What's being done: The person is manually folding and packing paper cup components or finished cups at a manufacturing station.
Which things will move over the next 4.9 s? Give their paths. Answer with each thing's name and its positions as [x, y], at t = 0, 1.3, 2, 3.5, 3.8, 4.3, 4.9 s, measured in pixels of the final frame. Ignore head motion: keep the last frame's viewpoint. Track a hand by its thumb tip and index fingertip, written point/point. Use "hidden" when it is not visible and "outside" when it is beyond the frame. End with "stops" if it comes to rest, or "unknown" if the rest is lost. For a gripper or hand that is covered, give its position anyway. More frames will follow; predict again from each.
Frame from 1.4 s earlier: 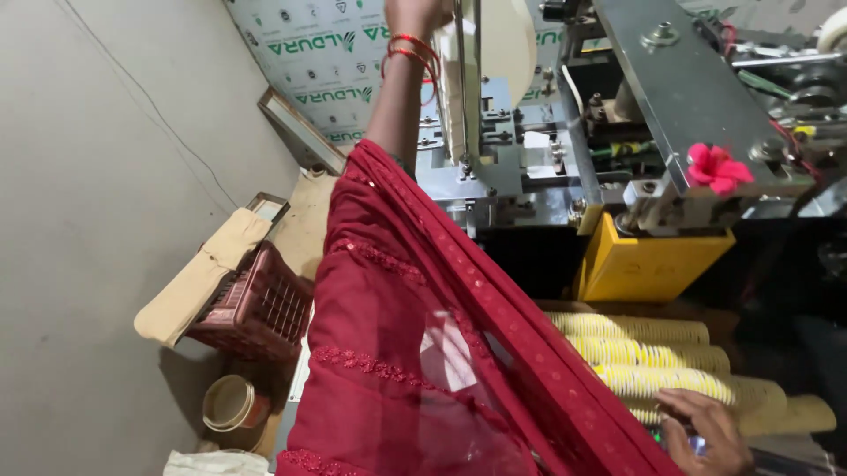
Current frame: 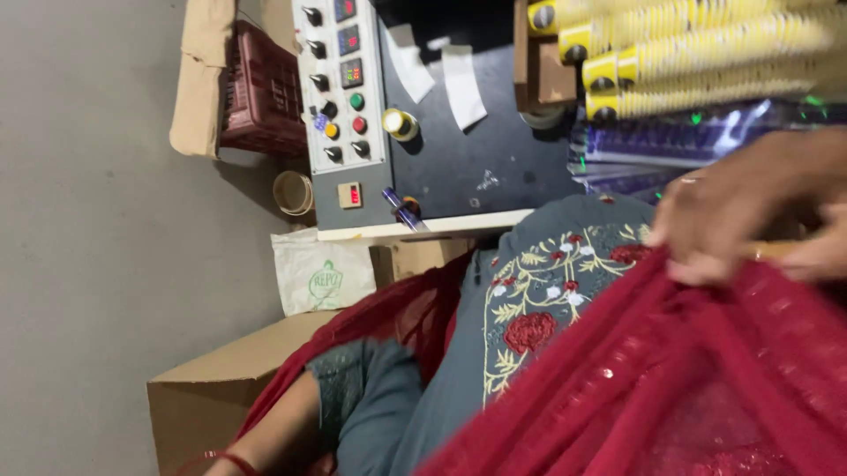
clear plastic sleeve with purple print: [701, 139] [691, 175] [736, 143] [797, 203] [775, 244] [765, 233] [765, 234]
left hand: [464, 342]/[487, 313] [515, 271]/[626, 247] [670, 171]/[688, 126] [641, 184]/[632, 201] [721, 234]/[693, 236] [716, 224]/[680, 233] [736, 217]/[740, 196]

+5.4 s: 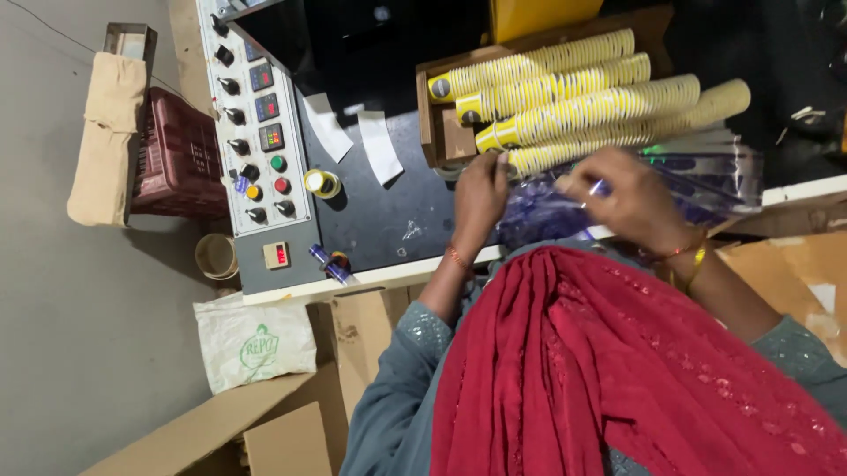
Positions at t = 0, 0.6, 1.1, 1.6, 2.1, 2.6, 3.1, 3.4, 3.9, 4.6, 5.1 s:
stack of yellow paper cups: [553, 89] [553, 89] [553, 89] [553, 89] [553, 89] [553, 89] [553, 89] [553, 89] [531, 91] [537, 72] [533, 88]
stack of yellow paper cups: [589, 112] [588, 104] [591, 112] [591, 112] [577, 109] [570, 109] [573, 117] [571, 110] [589, 122] stops
clear plastic sleeve with purple print: [549, 205] [522, 178] [526, 187] [525, 199] [538, 207] [536, 211] [539, 211] [536, 202] [515, 190] [522, 179] [506, 167]
left hand: [506, 155]/[500, 165] [495, 126]/[492, 137] [525, 142]/[514, 143] [529, 152]/[518, 153] [535, 194]/[528, 189] [530, 194]/[523, 190] [540, 178]/[526, 175] [534, 178]/[527, 169] [484, 124]/[477, 132] [501, 122]/[486, 135] [472, 127]/[469, 125]
right hand: [569, 184]/[584, 186] [649, 69]/[684, 40] [665, 76]/[672, 62] [666, 90]/[675, 84] [614, 208]/[628, 112] [638, 209]/[620, 137] [662, 89]/[692, 81] [662, 97]/[679, 87] [615, 72]/[626, 43] [651, 15]/[649, 11] [610, 66]/[614, 55]

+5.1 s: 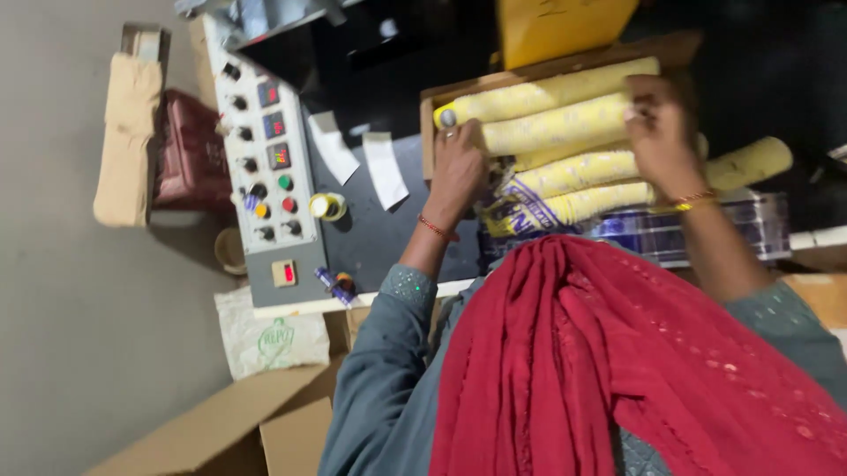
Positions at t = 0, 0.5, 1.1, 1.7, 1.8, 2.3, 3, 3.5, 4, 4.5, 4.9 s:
stack of yellow paper cups: [548, 93] [548, 93] [548, 93] [548, 93] [548, 93] [553, 86] [546, 93] [544, 120] [554, 172] [609, 241] [558, 293]
stack of yellow paper cups: [549, 128] [412, 201] [425, 184] [437, 180] stops
clear plastic sleeve with purple print: [516, 209] [464, 273] [477, 259] [591, 222] [618, 204] [585, 185] [546, 192] [526, 213] [526, 201] [540, 229] [480, 186]
few nested yellow paper cups: hidden hidden hidden hidden hidden [659, 62] [738, 70] [744, 108] stops
left hand: [484, 166]/[481, 163] [435, 260]/[427, 257] [416, 231]/[414, 234] [591, 166]/[585, 163] [610, 146]/[601, 145] [615, 133]/[617, 122] [523, 124]/[515, 127] [470, 139]/[467, 132] [493, 126]/[498, 110] [543, 168]/[548, 161] [454, 85]/[442, 72]
right hand: [630, 115]/[635, 103] [414, 150]/[392, 129] [593, 102]/[595, 93] [689, 58]/[675, 53] [675, 63]/[661, 56] [662, 74]/[659, 62] [739, 79]/[751, 50] [641, 109]/[662, 118] [613, 197]/[590, 169] [601, 168]/[595, 80] [537, 229]/[510, 144]

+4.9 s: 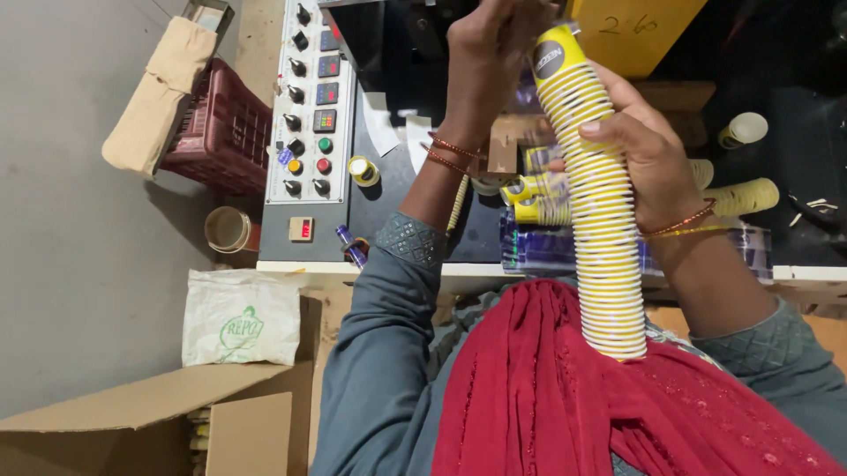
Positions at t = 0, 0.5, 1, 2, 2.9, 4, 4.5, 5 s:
stack of yellow paper cups: [600, 192] [566, 198] [544, 155] [556, 223] [552, 226] [531, 208] [273, 331] outside
clear plastic sleeve with purple print: [532, 112] [553, 141] [557, 163] [559, 215] [556, 221] [532, 205] [267, 330] outside
few nested yellow paper cups: [744, 131] [744, 131] [744, 131] [744, 131] [744, 131] [744, 131] [717, 124] [695, 119]
left hand: [534, 8]/outside [580, 236]/[583, 217] [678, 276]/[692, 258] [530, 200]/[553, 172] [551, 220]/[561, 178] [518, 221]/[502, 178] [257, 338]/[210, 321] [198, 361]/[154, 367]
right hand: [592, 129]/[573, 65] [612, 256]/[595, 215] [598, 217]/[596, 153] [609, 231]/[599, 209] [578, 182]/[596, 152] [552, 210]/[564, 228] unknown

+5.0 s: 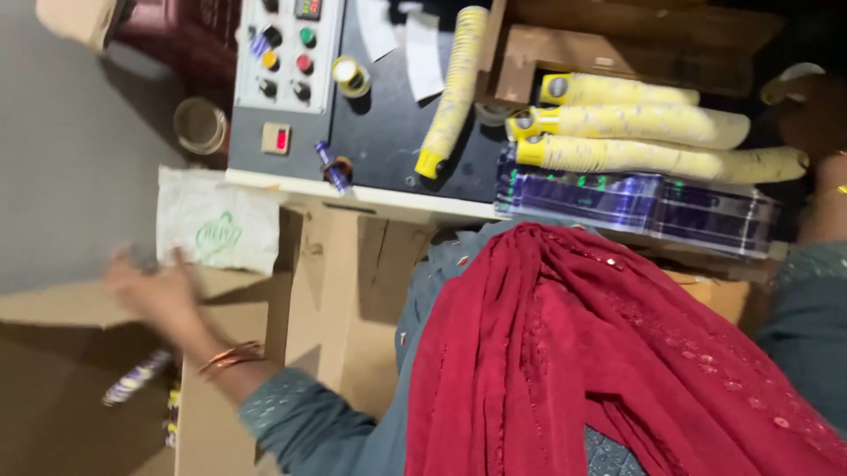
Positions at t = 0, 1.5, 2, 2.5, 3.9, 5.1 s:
stack of yellow paper cups: [630, 124] [630, 124] [630, 124] [630, 124] [687, 145] [652, 145]
few nested yellow paper cups: [791, 83] [597, 17] [597, 17] [597, 17] [597, 17] [582, 15]
stack of yellow paper cups: hidden outside outside outside [717, 11] [698, 17]
short stack of yellow paper cups: hidden hidden hidden hidden [808, 117] outside
right hand: [768, 102]/[760, 98] outside unknown

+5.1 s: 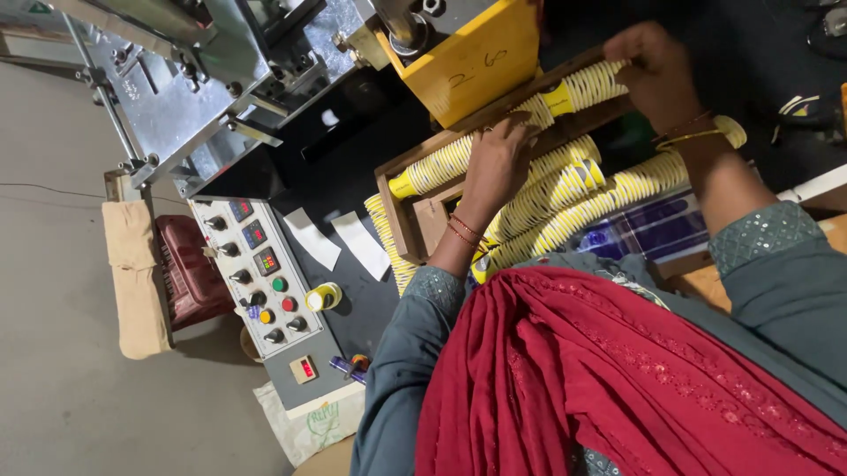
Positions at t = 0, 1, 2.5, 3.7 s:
short stack of yellow paper cups: [589, 87] [611, 86] hidden [683, 141]
clear plastic sleeve with purple print: [635, 230] [635, 230] [616, 251] [612, 264]
left hand: [531, 145]/[538, 128] [565, 121]/[558, 99] [551, 300]/[556, 283] [557, 293]/[579, 273]
right hand: [616, 76]/[610, 56] [611, 112]/[608, 63] [640, 258]/[652, 240] [644, 304]/[633, 267]

